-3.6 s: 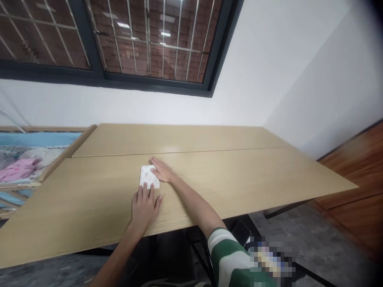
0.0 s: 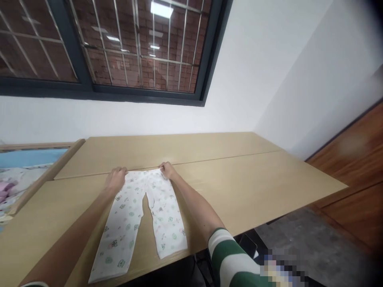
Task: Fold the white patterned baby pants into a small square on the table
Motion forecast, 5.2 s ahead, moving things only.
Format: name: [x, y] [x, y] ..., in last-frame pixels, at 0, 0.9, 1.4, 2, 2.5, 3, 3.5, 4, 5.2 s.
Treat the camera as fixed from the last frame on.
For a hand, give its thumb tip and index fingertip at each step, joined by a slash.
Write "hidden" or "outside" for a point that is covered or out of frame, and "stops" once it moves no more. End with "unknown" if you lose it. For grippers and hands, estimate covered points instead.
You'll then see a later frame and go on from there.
white patterned baby pants: [141, 209] [139, 209] [138, 209] [125, 216] [125, 217] [122, 218] [124, 211] [127, 214] [141, 219]
left hand: [125, 172]/[127, 173] [189, 232]/[179, 236] [171, 231]/[170, 244] [104, 256]/[101, 278] [96, 264]/[93, 282] [105, 269]/[106, 257] [117, 285]/[122, 258] [118, 281]/[126, 254] [122, 284]/[135, 268]
right hand: [162, 169]/[160, 169] [160, 168]/[161, 166] [158, 166]/[160, 163] [129, 168]/[129, 164] [126, 173]/[124, 169] [102, 190]/[103, 185] [105, 245]/[96, 232] [122, 183]/[120, 173] [152, 273]/[146, 262]

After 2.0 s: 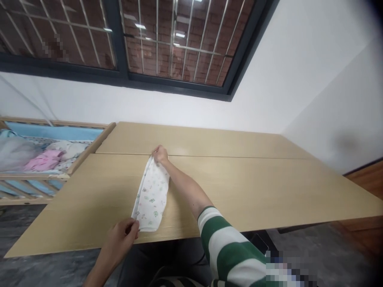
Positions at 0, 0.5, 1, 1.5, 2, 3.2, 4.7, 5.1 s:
white patterned baby pants: [152, 194] [151, 195] [151, 194] [152, 189] [153, 193] [166, 198] [168, 179] [166, 181]
left hand: [139, 220]/[135, 236] [131, 225]/[129, 237] [138, 230]/[138, 221] [146, 244]/[151, 225] [146, 242]/[155, 223] [151, 245]/[160, 236] [173, 213]/[167, 205] [172, 210]/[166, 198]
right hand: [154, 154]/[155, 151] [151, 158]/[150, 155] [135, 168]/[135, 164] [137, 213]/[130, 201] [149, 166]/[146, 157] [175, 243]/[170, 233] [158, 205]/[149, 193] [161, 187]/[154, 178]

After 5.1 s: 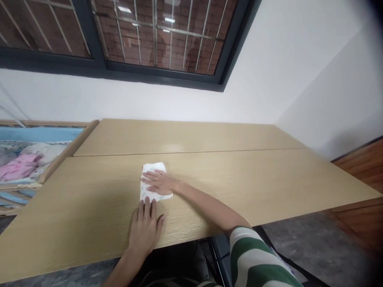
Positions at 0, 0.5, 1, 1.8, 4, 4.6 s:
left hand: [160, 213]/[154, 200] [148, 210]/[152, 199] unknown
right hand: [148, 189]/[141, 179] [154, 173]/[149, 164] [168, 210]/[161, 191] [166, 178]/[168, 175] [157, 174]/[162, 164] [148, 211]/[138, 202]

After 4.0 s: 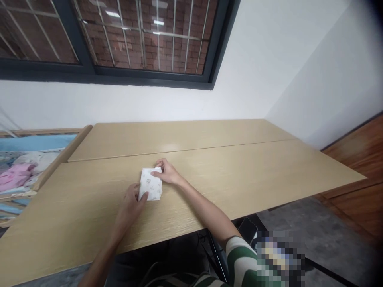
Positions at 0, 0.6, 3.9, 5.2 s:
white patterned baby pants: [151, 184] [150, 181] [134, 208] [147, 193]
left hand: [146, 190]/[139, 183] [163, 210]/[157, 208] [98, 176]/[99, 176] unknown
right hand: [151, 173]/[156, 163] [144, 209]/[134, 201] [164, 167]/[159, 170] [166, 155]/[167, 154]

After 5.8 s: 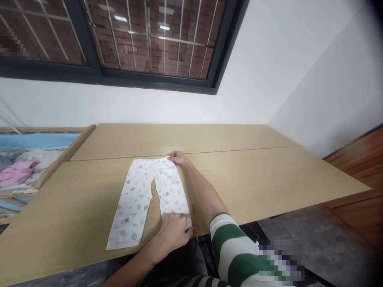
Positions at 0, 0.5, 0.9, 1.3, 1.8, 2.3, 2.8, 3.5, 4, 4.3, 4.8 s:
white patterned baby pants: [148, 197] [148, 198] [144, 198] [136, 199] [136, 203] [134, 202] [135, 197] [135, 201] [149, 196] [149, 193] [150, 200]
left hand: [194, 227]/[186, 225] [185, 223]/[184, 229] [173, 223]/[169, 238] [136, 232]/[134, 249] [115, 241]/[114, 259] [108, 246]/[107, 256] [136, 255]/[135, 245] [128, 253]/[138, 236] [151, 238]/[153, 226] [140, 243]/[144, 229] [132, 234]/[137, 230]
right hand: [167, 159]/[169, 156] [167, 159]/[169, 156] [159, 153]/[161, 149] [138, 156]/[140, 151] [134, 161]/[135, 155] [127, 160]/[128, 158] [112, 250]/[100, 239] [133, 170]/[130, 162] [146, 175]/[139, 169] [156, 248]/[150, 230] [160, 227]/[154, 223]

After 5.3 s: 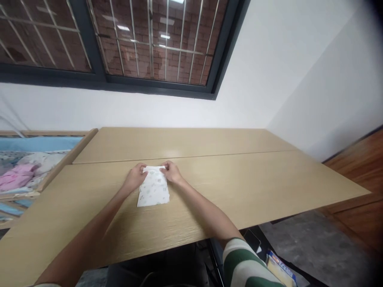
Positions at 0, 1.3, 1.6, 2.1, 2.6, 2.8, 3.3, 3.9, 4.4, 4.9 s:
white patterned baby pants: [154, 187] [152, 187] [152, 185] [155, 189] [155, 185] [155, 183] [154, 184] [154, 184] [156, 177] [150, 190]
left hand: [147, 171]/[147, 166] [157, 215]/[154, 202] [140, 207]/[146, 204] [142, 201]/[144, 202] [144, 189]/[142, 190] [143, 187]/[141, 186] [160, 192]/[154, 177] [152, 197]/[149, 181] [145, 182]/[148, 179] unknown
right hand: [161, 168]/[161, 165] [148, 175]/[145, 165] [157, 185]/[155, 180] [168, 199]/[163, 196] [165, 180]/[166, 179] [165, 179]/[168, 176] [155, 189]/[152, 177] [161, 188]/[161, 172] [163, 178]/[160, 170] [151, 177]/[153, 168]

